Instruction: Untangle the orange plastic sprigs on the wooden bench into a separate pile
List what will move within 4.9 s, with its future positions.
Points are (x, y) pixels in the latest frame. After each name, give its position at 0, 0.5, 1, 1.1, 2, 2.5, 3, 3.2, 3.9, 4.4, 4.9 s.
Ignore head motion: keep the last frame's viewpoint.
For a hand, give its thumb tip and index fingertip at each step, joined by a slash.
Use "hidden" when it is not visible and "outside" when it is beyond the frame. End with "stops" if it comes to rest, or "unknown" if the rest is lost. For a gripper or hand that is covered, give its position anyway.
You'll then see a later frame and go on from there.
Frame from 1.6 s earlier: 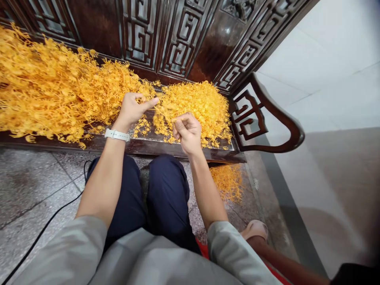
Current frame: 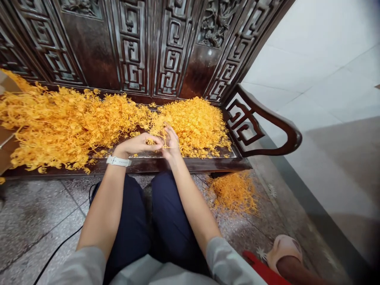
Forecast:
orange plastic sprig: (159, 133) (171, 138) (175, 150) (171, 151) (178, 154) (174, 150) (153, 113) (148, 116) (172, 144) (167, 150) (173, 154)
small orange plastic floret: hidden hidden hidden hidden hidden (173, 176) (174, 232) (176, 273) hidden hidden hidden
left hand: (163, 148)/(161, 152) (172, 143)/(167, 142) (172, 145)/(164, 150) (169, 142)/(162, 148) (175, 149)/(161, 153) (173, 139)/(164, 148) (153, 123)/(147, 133) (154, 124)/(151, 134) (178, 138)/(173, 139) (176, 141)/(171, 145) (177, 145)/(170, 151)
right hand: (163, 128)/(164, 124) (169, 134)/(178, 129) (183, 140)/(188, 135) (182, 142)/(186, 139) (203, 147)/(204, 148) (171, 168)/(167, 172) unknown

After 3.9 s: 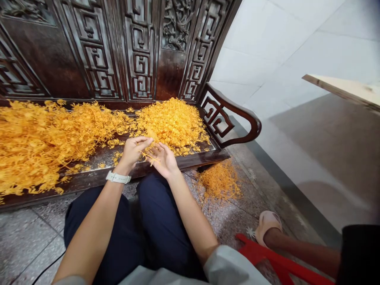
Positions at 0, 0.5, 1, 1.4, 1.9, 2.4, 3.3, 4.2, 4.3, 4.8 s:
orange plastic sprig: (150, 147) (145, 153) (152, 156) (144, 158) (106, 152) (131, 146) (136, 156) (125, 146) (127, 149) (135, 151)
left hand: (153, 140)/(151, 142) (152, 143)/(148, 148) (153, 147)/(147, 154) (151, 146)/(136, 152) (107, 130)/(94, 137) (123, 127)/(119, 139) (142, 136)/(129, 145) (125, 125)/(118, 139) (130, 126)/(125, 141) (146, 140)/(141, 149)
right hand: (158, 143)/(155, 144) (155, 143)/(159, 143) (167, 148)/(157, 148) (158, 154)/(156, 156) (197, 166)/(197, 168) (168, 124)/(167, 121) (139, 147)/(142, 152) (132, 223)/(133, 219) (153, 147)/(152, 146) (137, 145)/(140, 140)

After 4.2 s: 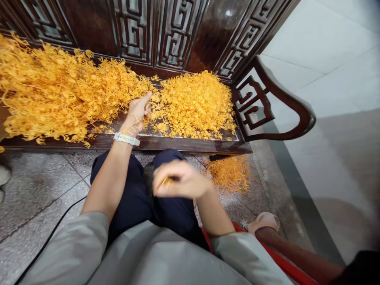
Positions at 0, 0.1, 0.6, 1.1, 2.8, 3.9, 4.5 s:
orange plastic sprig: (150, 115) (152, 117) (160, 121) (160, 130) (171, 137) (163, 110) (203, 94)
left hand: (154, 91)/(144, 106) (160, 92)/(152, 109) (176, 110)/(166, 120) (170, 122)/(163, 126) (185, 121)/(176, 129) (170, 89)/(165, 96) (211, 90)/(203, 93)
right hand: (159, 186)/(158, 183) (188, 118)/(183, 117) (165, 115)/(167, 110) (166, 139)/(171, 146) (175, 155)/(177, 169) (202, 74)/(202, 74) (209, 145)/(217, 150)

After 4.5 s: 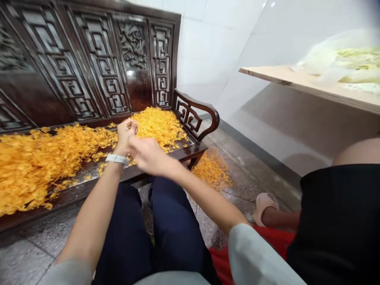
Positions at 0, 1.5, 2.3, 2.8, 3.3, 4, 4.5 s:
orange plastic sprig: (132, 128) (121, 130) (125, 127) (130, 140) (122, 129) (124, 132) (126, 132)
left hand: (136, 124)/(132, 128) (124, 126)/(121, 122) (127, 117)/(130, 117) (139, 129)/(137, 128) (122, 120)/(122, 122) (124, 120)/(122, 121) unknown
right hand: (128, 158)/(128, 159) (127, 146)/(130, 158) (143, 141)/(139, 146) (124, 152)/(127, 160) (137, 142)/(128, 152) (123, 151)/(123, 159) (140, 146)/(132, 150)

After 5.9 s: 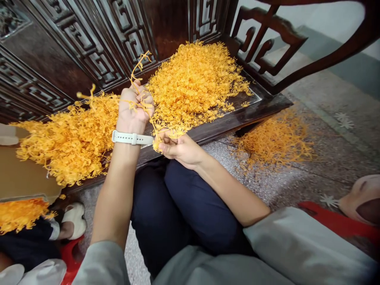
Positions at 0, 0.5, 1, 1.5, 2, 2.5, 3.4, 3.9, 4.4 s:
orange plastic sprig: (138, 101) (104, 84) (122, 93) (150, 102) (165, 114) (110, 86) (163, 128) (159, 130) (163, 93)
small orange plastic floret: (158, 142) (159, 249) hidden hidden hidden hidden hidden hidden hidden
left hand: (143, 88)/(137, 70) (115, 78)/(118, 82) (128, 86)/(118, 75) (154, 84)/(156, 83) (178, 95)/(180, 102) (125, 78)/(139, 76) (176, 98)/(179, 103) (168, 102)/(168, 106) (154, 75)/(160, 82)
right hand: (153, 147)/(162, 148) (162, 252)/(165, 242) (177, 123)/(176, 123) (178, 114)/(174, 121) (194, 107)/(190, 120) (223, 110)/(220, 124) (190, 127)/(186, 132) (258, 107)/(253, 120) (212, 38)/(200, 52)

